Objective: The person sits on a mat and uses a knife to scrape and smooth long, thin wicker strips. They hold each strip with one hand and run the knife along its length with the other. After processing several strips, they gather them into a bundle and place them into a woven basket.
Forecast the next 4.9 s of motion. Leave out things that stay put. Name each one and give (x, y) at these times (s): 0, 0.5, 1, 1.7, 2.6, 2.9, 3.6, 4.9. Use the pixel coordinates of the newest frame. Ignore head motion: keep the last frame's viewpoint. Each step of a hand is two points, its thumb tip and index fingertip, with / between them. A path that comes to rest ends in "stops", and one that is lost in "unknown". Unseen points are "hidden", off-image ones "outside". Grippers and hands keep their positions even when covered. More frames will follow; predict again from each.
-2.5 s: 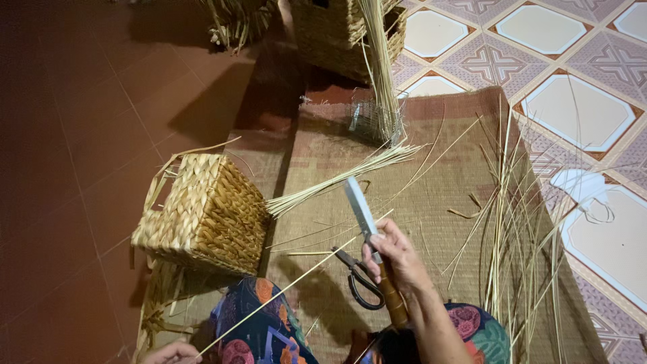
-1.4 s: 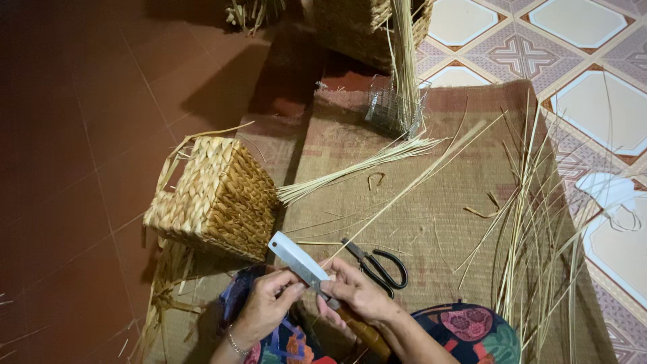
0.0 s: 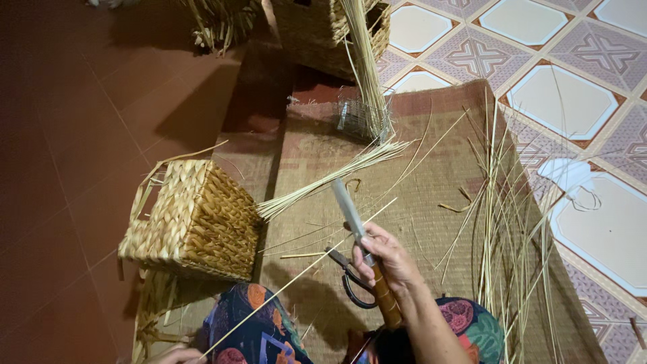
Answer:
knife with wooden handle: (367, 255) (398, 230) (312, 302) (368, 245) (343, 264) (307, 308) (308, 302) (329, 277)
long thin wicker strip: (288, 284) (260, 266) (338, 215) (364, 205) (349, 224) (327, 198) (350, 192) (312, 211)
left hand: outside/(211, 357) (170, 356)/(175, 347) (279, 288)/(280, 284) (235, 325)/(241, 317) (242, 329)/(250, 321) (264, 311)/(272, 311) (264, 325)/(274, 328) (226, 341)/(237, 346)
right hand: (364, 238)/(354, 229) (393, 214)/(381, 200) (306, 289)/(294, 271) (357, 228)/(348, 208) (334, 248)/(326, 245) (299, 293)/(284, 277) (299, 290)/(293, 288) (318, 263)/(304, 246)

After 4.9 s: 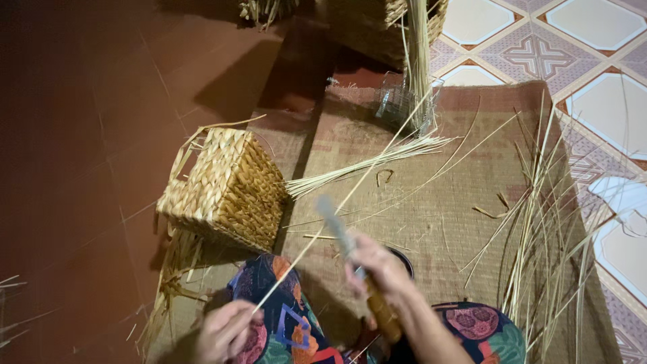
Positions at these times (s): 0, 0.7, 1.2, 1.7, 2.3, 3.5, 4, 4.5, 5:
knife with wooden handle: (359, 269) (334, 288) (339, 289) (323, 303) (356, 272) (337, 289) (362, 269) (357, 275) (356, 270)
long thin wicker strip: (344, 200) (379, 194) (389, 192) (399, 190) (399, 200) (396, 198) (353, 239) (332, 255) (306, 280)
left hand: (248, 314)/(258, 320) (273, 310)/(282, 318) (260, 317)/(267, 322) (288, 296)/(290, 296) (255, 319)/(258, 318) (306, 279)/(306, 279) (264, 306)/(265, 306) (290, 296)/(292, 290) (295, 290)/(296, 289)
right hand: (350, 253)/(336, 235) (329, 273)/(313, 265) (330, 270)/(321, 258) (314, 288)/(308, 281) (351, 252)/(347, 251) (330, 270)/(327, 267) (358, 249)/(355, 245) (349, 255)/(348, 253) (351, 254)/(350, 251)

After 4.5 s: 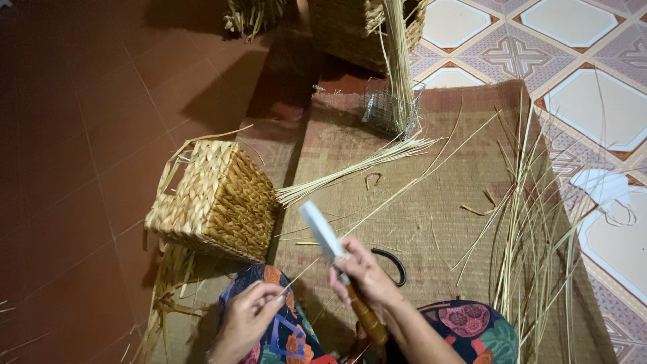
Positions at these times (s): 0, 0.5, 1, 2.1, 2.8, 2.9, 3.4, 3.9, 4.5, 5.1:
knife with wooden handle: (344, 275) (343, 271) (376, 247) (388, 244) (361, 267) (357, 269) (350, 274) (361, 262) (338, 281) (354, 270)
long thin wicker strip: (319, 258) (294, 284) (263, 274) (314, 235) (345, 229) (344, 231) (332, 246) (334, 244) (310, 269) (297, 283)
left hand: (280, 301)/(282, 296) (284, 295)/(285, 294) (225, 301)/(235, 286) (281, 247)/(285, 232) (302, 263)/(307, 255) (299, 267)/(303, 260) (302, 275)/(304, 276) (252, 307)/(254, 308) (284, 301)/(287, 292) (279, 298)/(279, 298)
right hand: (335, 256)/(335, 254) (337, 255)/(336, 252) (371, 226)/(366, 216) (391, 228)/(384, 209) (356, 250)/(347, 227) (349, 252)/(340, 236) (343, 257)/(338, 246) (355, 246)/(354, 234) (333, 268)/(330, 255) (347, 253)/(348, 245)

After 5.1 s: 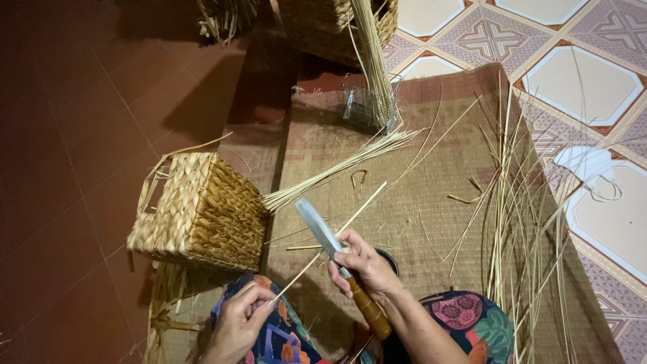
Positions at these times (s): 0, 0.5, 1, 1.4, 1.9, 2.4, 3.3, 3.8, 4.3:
knife with wooden handle: (344, 270) (363, 252) (393, 237) (368, 237) (377, 220) (418, 223) (451, 210) (410, 235) (354, 269)
long thin wicker strip: (288, 287) (254, 307) (285, 234) (508, 262) hidden hidden hidden hidden hidden
long thin wicker strip: (397, 181) (397, 181) (397, 181) (397, 181) (397, 181) (397, 181) (354, 189) (339, 205) (352, 221)
left hand: (272, 303)/(272, 303) (231, 328)/(232, 326) (221, 292)/(224, 281) (434, 228)/(446, 216) (556, 261)/(594, 257) (350, 204)/(352, 201) (339, 196)/(339, 190) (323, 222)/(326, 216) (320, 253)/(322, 251)
right hand: (336, 253)/(336, 245) (358, 236)/(357, 225) (392, 219)/(389, 210) (366, 216)/(369, 202) (376, 214)/(383, 197) (418, 207)/(443, 189) (465, 194)/(466, 181) (408, 216)/(397, 198) (346, 255)/(337, 240)

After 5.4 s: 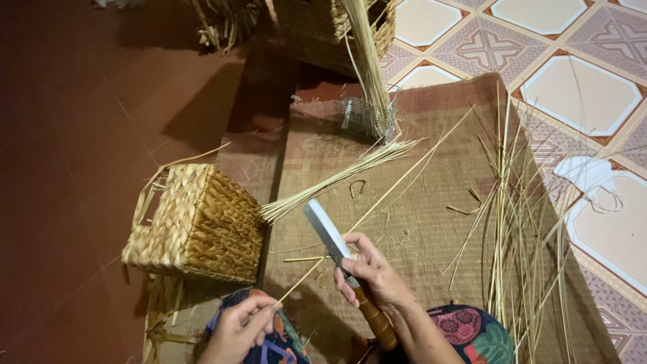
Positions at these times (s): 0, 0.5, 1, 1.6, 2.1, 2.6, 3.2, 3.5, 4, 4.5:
knife with wooden handle: (349, 275) (324, 301) (338, 288) (348, 278) (324, 297) (347, 275) (340, 281) (333, 288) (355, 268) (400, 240)
long thin wicker strip: (341, 243) (343, 239) (354, 231) (368, 221) (365, 203) (334, 248) (314, 268) (296, 287) (282, 296) (247, 303)
left hand: (269, 314)/(276, 312) (290, 290)/(289, 284) (275, 314)/(279, 309) (234, 338)/(239, 330) (294, 290)/(296, 289) (263, 319)/(264, 321) (278, 316)/(279, 303) (282, 307)/(286, 305) (248, 327)/(250, 324) (225, 333)/(229, 328)
right hand: (343, 259)/(342, 246) (314, 285)/(305, 271) (330, 270)/(322, 264) (340, 259)/(335, 255) (315, 279)/(310, 270) (339, 255)/(338, 249) (332, 264)/(332, 256) (325, 270)/(323, 262) (350, 249)/(349, 241) (393, 220)/(392, 213)

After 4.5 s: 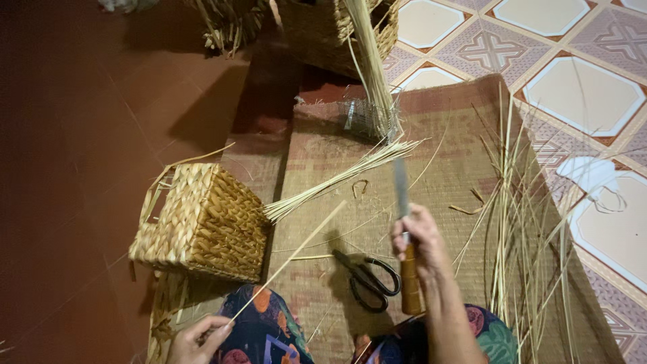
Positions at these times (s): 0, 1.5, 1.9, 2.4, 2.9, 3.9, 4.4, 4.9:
knife with wooden handle: (406, 237) (354, 271) (374, 255) (396, 241) (347, 278) (337, 288) (350, 274) (324, 296)
long thin wicker strip: (253, 297) (283, 294) (268, 303) (263, 276) (315, 265) (313, 268) (336, 244) (322, 255)
left hand: (230, 326)/(234, 322) (245, 328)/(252, 323) (230, 336)/(236, 329) (240, 310)/(246, 299) (290, 286)/(295, 281) (288, 304)/(296, 296) (253, 332)/(263, 324) (296, 291)/(296, 288)
right hand: (400, 217)/(398, 210) (347, 254)/(346, 242) (370, 238)/(368, 226) (388, 225)/(385, 215) (337, 263)/(335, 256) (327, 274)/(321, 263) (342, 259)/(339, 246) (319, 284)/(313, 272)

